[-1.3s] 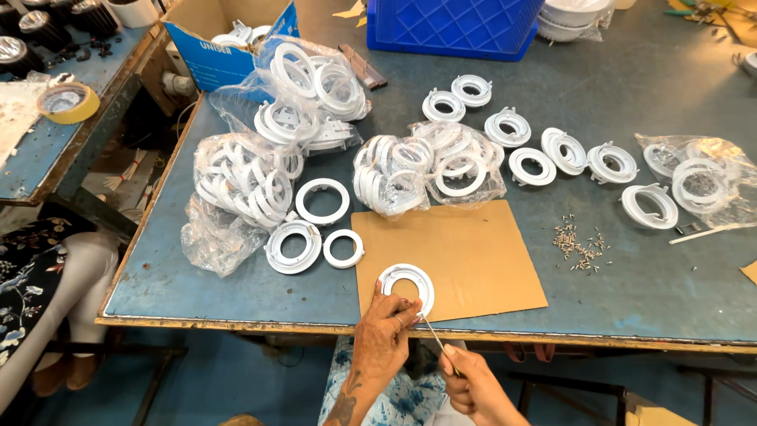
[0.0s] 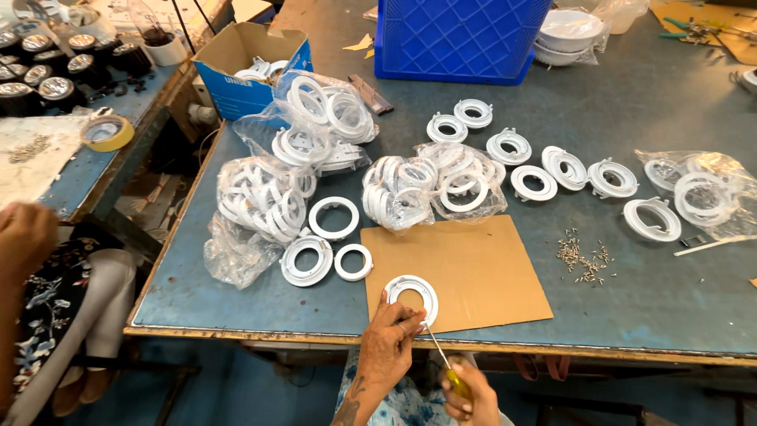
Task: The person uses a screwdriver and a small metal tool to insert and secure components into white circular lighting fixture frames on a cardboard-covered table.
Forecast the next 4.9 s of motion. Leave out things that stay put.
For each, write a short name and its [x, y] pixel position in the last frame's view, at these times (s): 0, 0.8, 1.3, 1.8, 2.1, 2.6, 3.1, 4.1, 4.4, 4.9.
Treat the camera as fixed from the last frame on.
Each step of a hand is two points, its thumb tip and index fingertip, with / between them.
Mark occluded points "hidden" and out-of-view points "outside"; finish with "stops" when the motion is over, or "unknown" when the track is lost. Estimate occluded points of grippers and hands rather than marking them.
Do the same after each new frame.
yellow-handled screwdriver: [450, 369] [446, 371] [453, 360] [454, 360] [461, 357] [451, 360] [465, 359] [462, 358] [467, 358] [477, 362]
right hand: [457, 365]/[449, 369] [453, 362]/[448, 372] [459, 359]/[462, 352] [461, 359]/[451, 364] [455, 365]/[461, 356] [456, 365]/[447, 369] [465, 359]/[466, 360] [459, 362]/[469, 352] [469, 357]/[467, 356] [480, 364]/[475, 365]

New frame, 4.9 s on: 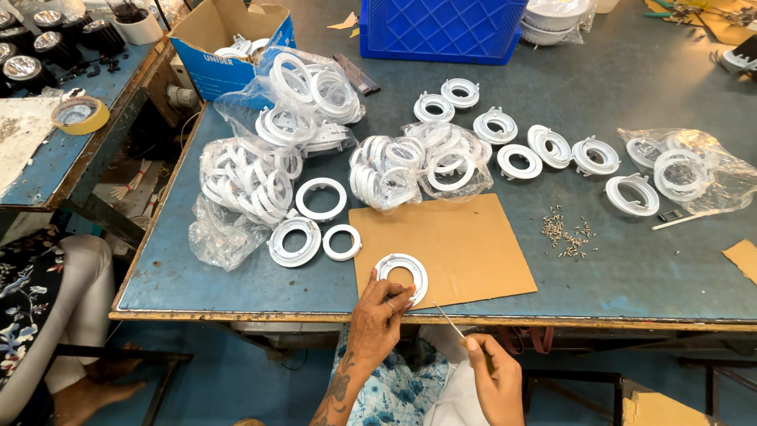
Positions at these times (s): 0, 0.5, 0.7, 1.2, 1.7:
yellow-handled screwdriver: [466, 341] [464, 322] [448, 315] [478, 319] [495, 333]
left hand: [405, 303]/[418, 286] [399, 301]/[403, 288] [397, 301]/[401, 289] [388, 294]/[402, 277] [425, 297]/[416, 235]
right hand: [470, 342]/[465, 344] [450, 332]/[456, 337] [434, 320]/[435, 317] [466, 328]/[463, 327] [486, 343]/[479, 339]

